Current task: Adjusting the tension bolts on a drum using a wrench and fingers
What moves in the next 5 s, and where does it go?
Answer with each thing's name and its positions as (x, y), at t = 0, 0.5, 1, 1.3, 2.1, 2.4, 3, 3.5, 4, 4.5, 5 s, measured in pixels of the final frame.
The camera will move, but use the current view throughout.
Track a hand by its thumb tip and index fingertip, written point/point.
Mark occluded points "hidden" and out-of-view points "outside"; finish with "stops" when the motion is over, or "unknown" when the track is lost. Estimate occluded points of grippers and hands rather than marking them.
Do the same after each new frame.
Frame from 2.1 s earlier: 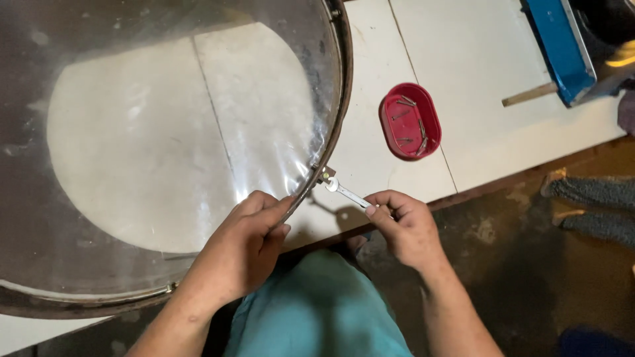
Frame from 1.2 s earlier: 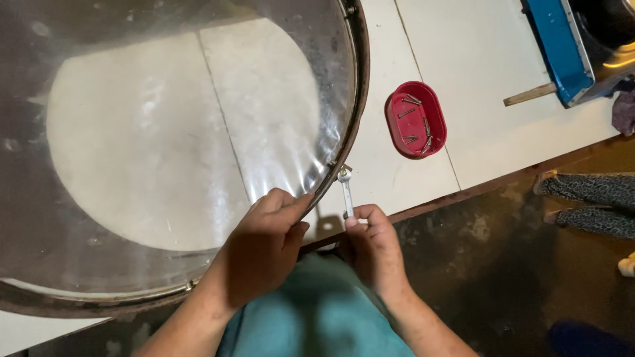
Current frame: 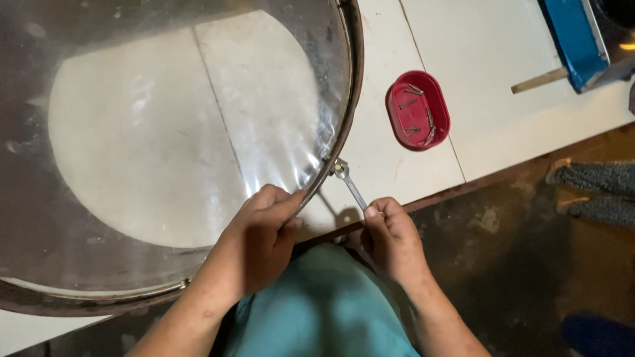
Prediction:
small silver wrench: (355, 192) (346, 192) (362, 143) (382, 151) (347, 193) (346, 194) (364, 144) (368, 191) (345, 196) (348, 192) (362, 146)
left hand: (290, 222)/(311, 208) (297, 219)/(308, 191) (300, 220)/(311, 191) (302, 222)/(314, 198) (300, 219)/(313, 193) (298, 220)/(312, 193) (298, 219)/(320, 198) (294, 223)/(311, 214) (300, 216)/(310, 190) (299, 217)/(313, 195) (299, 221)/(316, 194)
right hand: (369, 209)/(369, 220) (346, 214)/(338, 220) (371, 133)/(374, 127) (396, 157)/(392, 148) (348, 216)/(342, 215) (344, 217)/(343, 215) (384, 134)/(385, 137) (380, 209)/(379, 220) (342, 215)/(335, 217) (354, 212)/(347, 215) (377, 137)/(378, 140)

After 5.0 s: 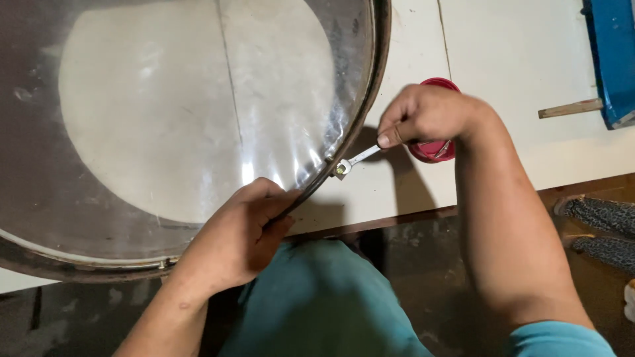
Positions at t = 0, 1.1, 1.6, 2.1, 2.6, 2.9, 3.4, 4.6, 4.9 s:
small silver wrench: (367, 153) (350, 206) (331, 197) (371, 161) (387, 176) (352, 204) (332, 203) (373, 157) (369, 161)
left hand: (286, 222)/(309, 197) (290, 219)/(304, 193) (283, 218)/(300, 208) (276, 224)/(306, 209) (280, 223)/(307, 211) (285, 220)/(300, 206) (288, 218)/(304, 193) (289, 224)/(311, 205) (290, 220)/(307, 206)
right hand: (384, 147)/(384, 149) (354, 225)/(342, 226) (327, 214)/(322, 226) (387, 155)/(388, 162) (403, 193)/(400, 197) (358, 221)/(351, 226) (324, 219)/(314, 224) (380, 163)/(380, 167) (333, 179)/(345, 162)

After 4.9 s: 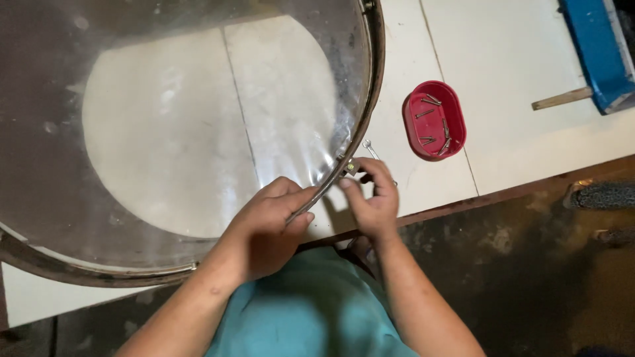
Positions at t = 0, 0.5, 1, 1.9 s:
left hand: (310, 215)/(324, 201) (298, 213)/(302, 215) (284, 223)/(300, 218) (285, 216)/(298, 221)

